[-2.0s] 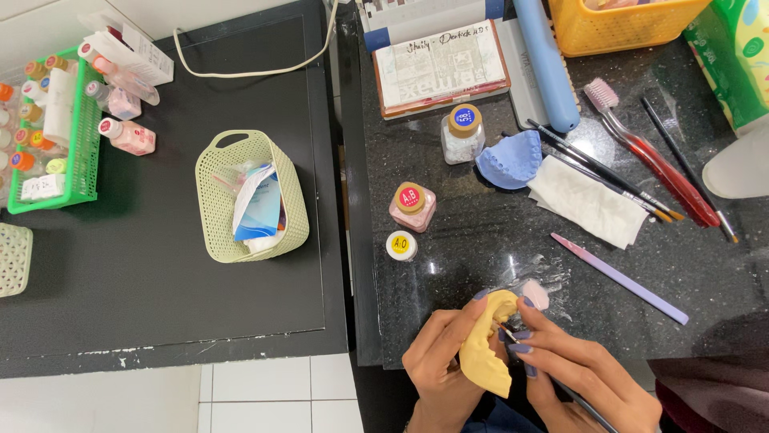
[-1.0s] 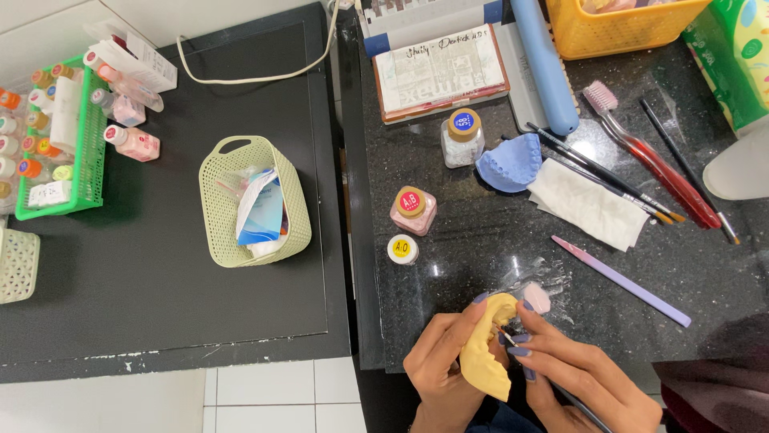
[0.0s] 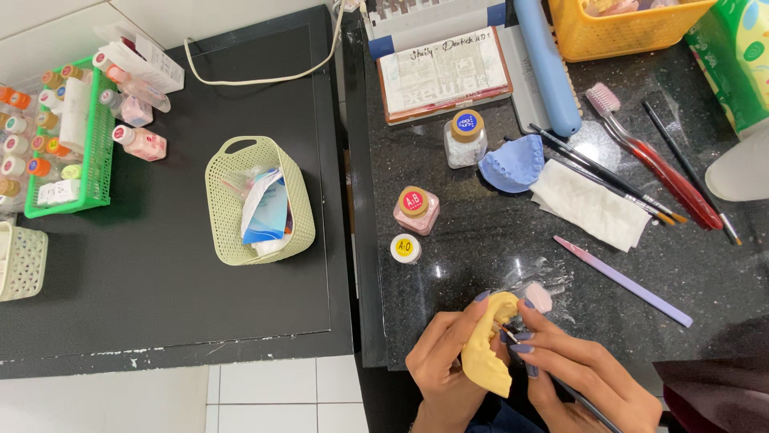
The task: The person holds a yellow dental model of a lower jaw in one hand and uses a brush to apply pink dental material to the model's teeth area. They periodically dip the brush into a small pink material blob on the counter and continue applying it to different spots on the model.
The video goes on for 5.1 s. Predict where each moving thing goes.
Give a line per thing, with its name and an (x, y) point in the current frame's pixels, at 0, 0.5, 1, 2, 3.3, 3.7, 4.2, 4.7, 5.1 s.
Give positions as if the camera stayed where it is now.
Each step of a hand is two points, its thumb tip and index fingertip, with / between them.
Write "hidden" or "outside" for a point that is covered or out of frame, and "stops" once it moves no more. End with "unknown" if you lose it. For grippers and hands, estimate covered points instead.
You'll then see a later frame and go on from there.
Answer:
yellow dental jaw model: (485, 344) (498, 330) (497, 312) (474, 300) (461, 283) (455, 281) (481, 330) (481, 331) (485, 337)
thin black-handled brush: (568, 391) (610, 355) (598, 358) hidden (689, 280) (716, 266) (570, 423) (550, 402) (551, 407)
left hand: (499, 331)/(480, 298) (509, 345)/(511, 299) (508, 331)/(503, 293) (468, 311)/(460, 252) (445, 288)/(466, 268) (443, 290)/(458, 246) (452, 322)/(501, 297) (459, 312)/(517, 285) (467, 312)/(529, 304)
right hand: (529, 357)/(527, 347) (556, 328)/(554, 302) (537, 330)/(549, 306) outside/(751, 293) (645, 251)/(657, 230) (714, 256)/(702, 230) (550, 420)/(546, 404) outside/(557, 419) (545, 431)/(545, 410)

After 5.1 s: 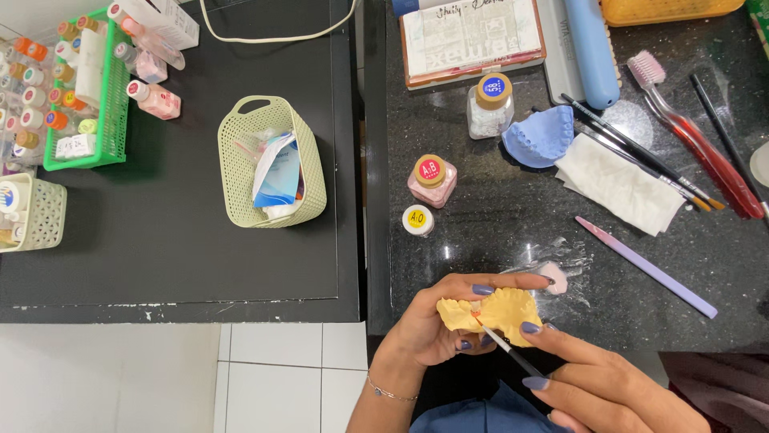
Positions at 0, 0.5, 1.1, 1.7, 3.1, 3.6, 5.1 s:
yellow dental jaw model: (491, 314) (494, 309) (497, 310) (498, 310) (497, 309) (496, 309) (476, 302)
thin black-handled brush: (553, 386) (558, 381) (564, 379) (567, 377) (566, 376) (567, 375) (704, 317)
left hand: (475, 288)/(539, 284) (478, 283)/(541, 283) (484, 282)/(543, 283) (485, 283)/(543, 280) (485, 281)/(543, 277) (483, 282)/(539, 278) (464, 276)/(525, 270)
right hand: (544, 409)/(546, 389) (543, 390)/(543, 372) (554, 384)/(545, 368) (563, 388)/(549, 368) (553, 378)/(546, 360) (551, 374)/(545, 358) (726, 352)/(702, 318)

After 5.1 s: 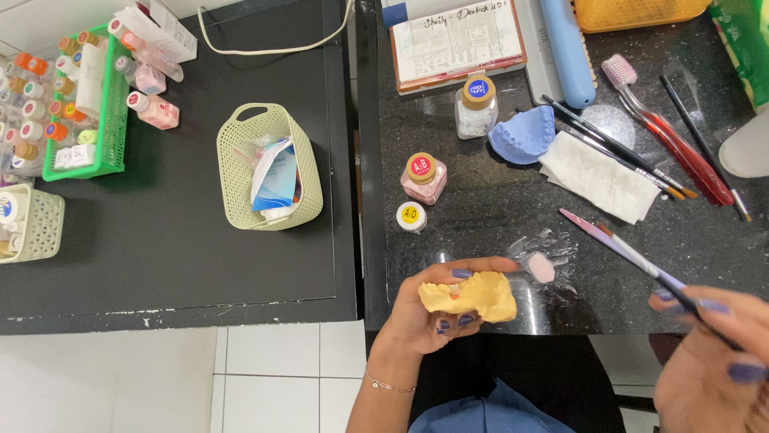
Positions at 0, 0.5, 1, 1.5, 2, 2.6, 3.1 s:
yellow dental jaw model: (470, 297) (466, 295) (470, 289) (473, 294) (479, 294) (487, 309) (496, 331)
thin black-handled brush: (685, 301) (676, 256) (663, 243) (664, 246) (660, 246) (620, 296) (617, 293)
left hand: (458, 272)/(516, 265) (452, 269)/(499, 274) (453, 267)/(502, 270) (460, 267)/(509, 274) (465, 271)/(513, 272) (475, 280)/(524, 294) (485, 295)/(530, 310)
right hand: (706, 332)/(683, 302) (646, 252)/(624, 266) (634, 239)/(614, 252) (634, 237)/(615, 252) (656, 237)/(627, 261) (582, 307)/(592, 292) (569, 313)/(565, 296)

